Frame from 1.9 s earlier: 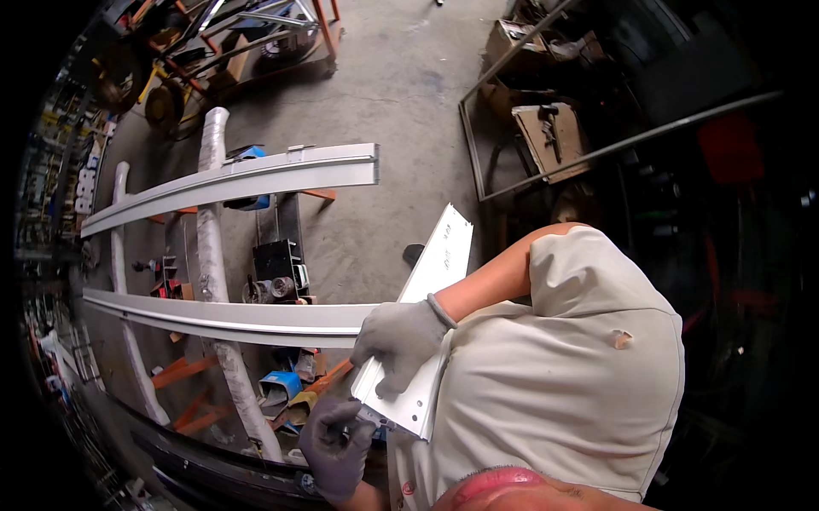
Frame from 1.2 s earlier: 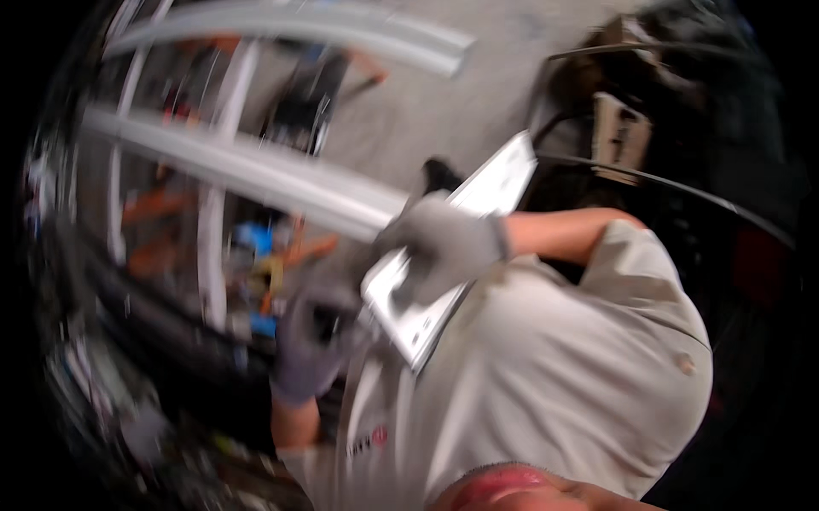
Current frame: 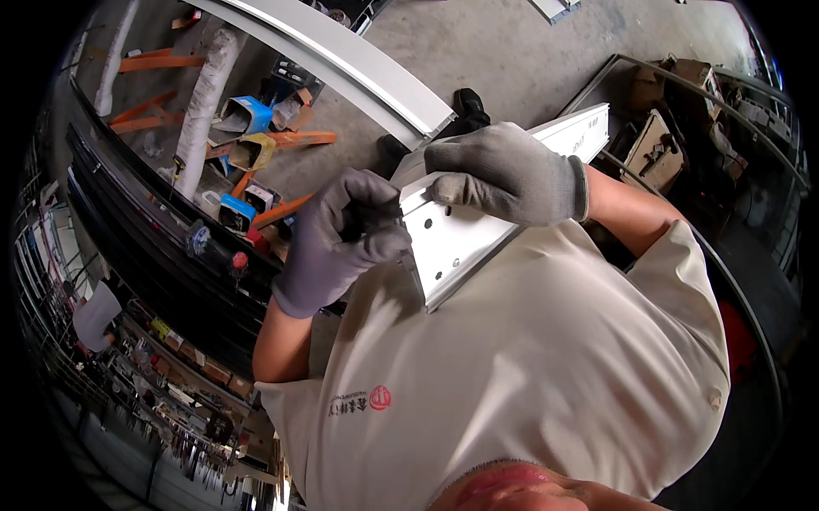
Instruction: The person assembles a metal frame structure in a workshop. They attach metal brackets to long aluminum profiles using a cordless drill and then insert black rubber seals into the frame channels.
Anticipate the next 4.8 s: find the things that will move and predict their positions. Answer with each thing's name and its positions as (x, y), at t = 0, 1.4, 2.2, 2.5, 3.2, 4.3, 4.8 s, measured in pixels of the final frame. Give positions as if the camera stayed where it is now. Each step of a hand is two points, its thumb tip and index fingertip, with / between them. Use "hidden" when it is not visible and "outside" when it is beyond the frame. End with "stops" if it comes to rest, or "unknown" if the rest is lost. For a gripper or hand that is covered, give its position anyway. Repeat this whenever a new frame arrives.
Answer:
short white aluminum profile with handwriting: (499, 198) (488, 201) (493, 140) (504, 138) (516, 150) (526, 111) (517, 113)
metal corner bracket: hidden (373, 223) (343, 188) (332, 205) (346, 208) (405, 113) (391, 131)
metal corner bracket: hidden (396, 267) (391, 225) (415, 223) (426, 234) (371, 223) (372, 224)
left hand: (409, 241)/(387, 200) (359, 202)/(365, 192) (353, 216)/(324, 176) (340, 221)/(302, 190) (353, 226)/(322, 187) (389, 255)/(345, 199) (386, 251)/(351, 204)
right hand: (430, 194)/(446, 182) (458, 165)/(468, 153) (428, 114)/(473, 97) (437, 120)/(459, 97) (444, 130)/(488, 110) (455, 93)/(486, 94) (442, 98)/(486, 89)

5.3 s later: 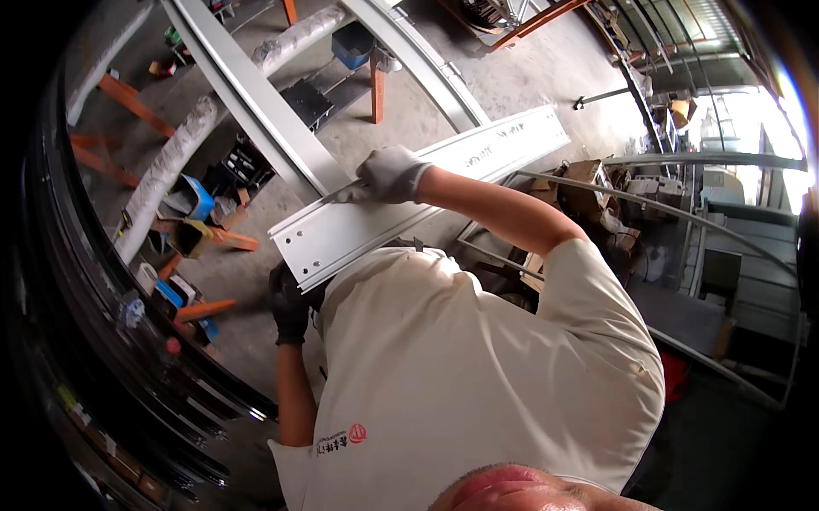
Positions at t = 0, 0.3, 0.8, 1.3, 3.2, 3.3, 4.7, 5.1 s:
short white aluminum profile with handwriting: (422, 189) (402, 173) (384, 182) (396, 169) (418, 149) (418, 149) (423, 154) (453, 135)
metal corner bracket: hidden hidden hidden hidden hidden hidden (542, 89) (595, 91)
left hand: (301, 276)/(290, 263) (298, 321)/(286, 317) (315, 335)/(311, 332) (311, 320)/(303, 320) (392, 212)/(386, 225) (385, 189)/(379, 201) (544, 95)/(540, 77) (597, 102)/(598, 80)
right hand: (343, 200)/(376, 185) (313, 211)/(344, 193) (310, 220)/(307, 194) (332, 201)/(330, 177) (491, 228)/(491, 227) (489, 228)/(489, 227) (551, 83)/(530, 79) (602, 88)/(585, 84)

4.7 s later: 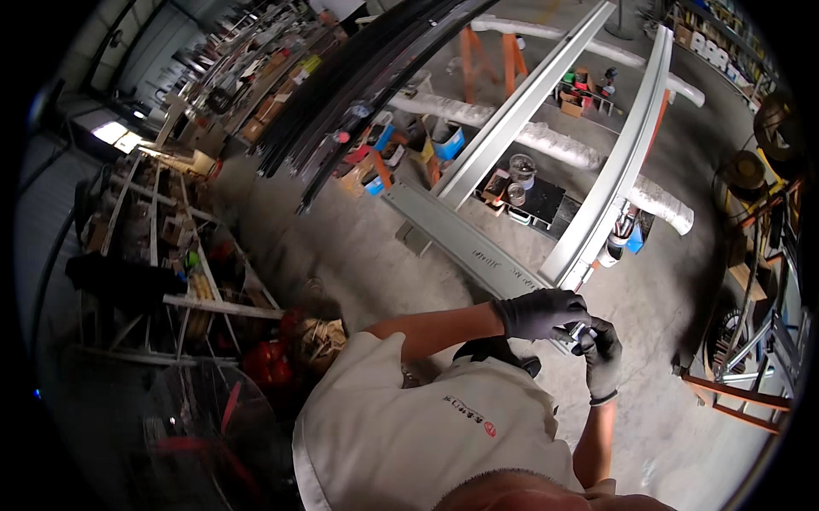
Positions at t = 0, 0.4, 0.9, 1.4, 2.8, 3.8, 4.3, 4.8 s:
short white aluminum profile with handwriting: (476, 253) (503, 276) (503, 276) (503, 276) (503, 276) (503, 276) (498, 275) (517, 297)
metal corner bracket: (578, 335) (586, 374) (609, 383) (611, 367) (604, 361) (577, 376) (584, 371) (594, 371)
left hand: (571, 339)/(588, 321) (575, 387)/(599, 363) (597, 395)/(627, 372) (595, 384)/(623, 351) (584, 368)/(603, 342) (573, 373)/(582, 365) (580, 319)/(575, 309) (576, 310)/(573, 301)
right hand: (589, 339)/(590, 325) (601, 389)/(597, 366) (625, 397)/(625, 370) (620, 382)/(622, 359) (610, 363)/(622, 343) (589, 387)/(570, 386) (589, 378)/(578, 379) (598, 375)/(587, 378)

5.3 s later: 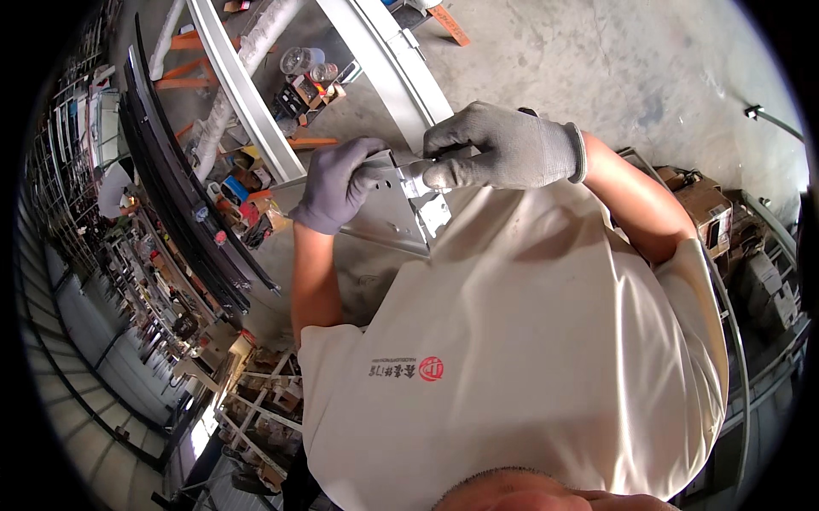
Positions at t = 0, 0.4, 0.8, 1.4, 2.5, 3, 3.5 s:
short white aluminum profile with handwriting: (365, 207) (379, 215) (381, 211) (381, 208) (381, 218) (385, 217) (377, 210)
metal corner bracket: (416, 179) (426, 186) (445, 181) (456, 171) stops
left hand: (386, 177)/(382, 143) (408, 190)/(397, 155) (424, 187)/(409, 153) (433, 170)/(419, 146) (429, 190)/(438, 152) (417, 168)/(427, 156) (425, 159)/(421, 157)
right hand: (429, 187)/(451, 171) (438, 197)/(445, 182) (452, 192)/(450, 174) (457, 184)/(455, 165) (448, 193)/(459, 181) stops

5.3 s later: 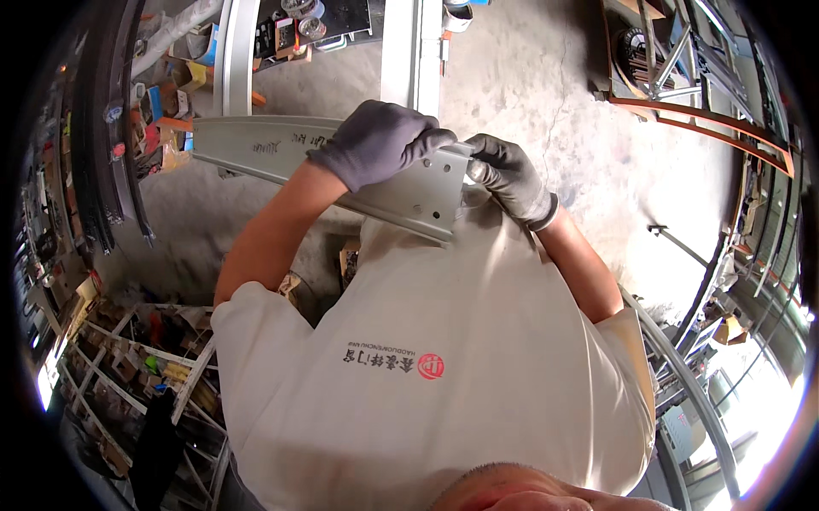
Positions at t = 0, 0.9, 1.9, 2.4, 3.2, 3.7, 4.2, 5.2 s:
short white aluminum profile with handwriting: (346, 166) (312, 113) (329, 89) (330, 74) (301, 82) (314, 84) (293, 98) (330, 98)
left hand: (442, 139)/(434, 138) (444, 93)/(425, 94) (362, 149)/(363, 141) (356, 234)/(362, 226) (257, 210)/(264, 208) (203, 217)/(204, 210) (197, 201)/(202, 195) (289, 171)/(302, 174)
right hand: (468, 166)/(457, 159) (464, 99)/(452, 99) (464, 59)/(455, 76) (485, 55)/(468, 62) (331, 87)/(343, 71) (286, 68)/(288, 40) (264, 94)/(270, 71) (451, 180)/(466, 177)

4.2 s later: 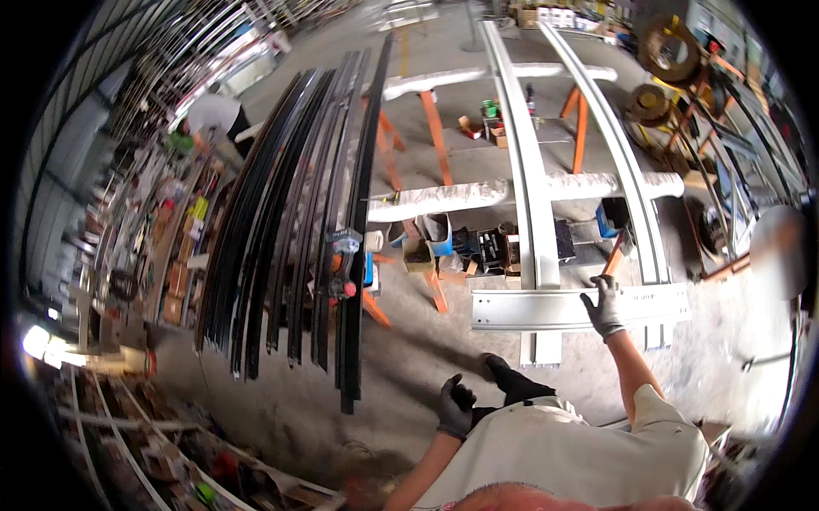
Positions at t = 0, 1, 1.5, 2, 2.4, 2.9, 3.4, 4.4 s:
short white aluminum profile with handwriting: (582, 308) (624, 310) (626, 309) (620, 306) (597, 312) (570, 298) (680, 240) (713, 248)
long white aluminum profile: (529, 179) (529, 179) (529, 179) (529, 179) (526, 228) (531, 216) (542, 219) (551, 206)
left hand: (455, 384)/(463, 380) (604, 362)/(609, 366) (619, 350)/(623, 352) (549, 352)/(551, 353) (536, 351)/(519, 351) (539, 346)/(531, 349) (560, 346)/(544, 351) (582, 345)/(563, 331)
right hand: (586, 300)/(596, 282) (673, 363)/(678, 359) (680, 305)/(677, 306) (685, 304)/(691, 295) (616, 304)/(617, 283) (633, 288)/(640, 292) (687, 304)/(686, 311) (697, 315)/(692, 332)

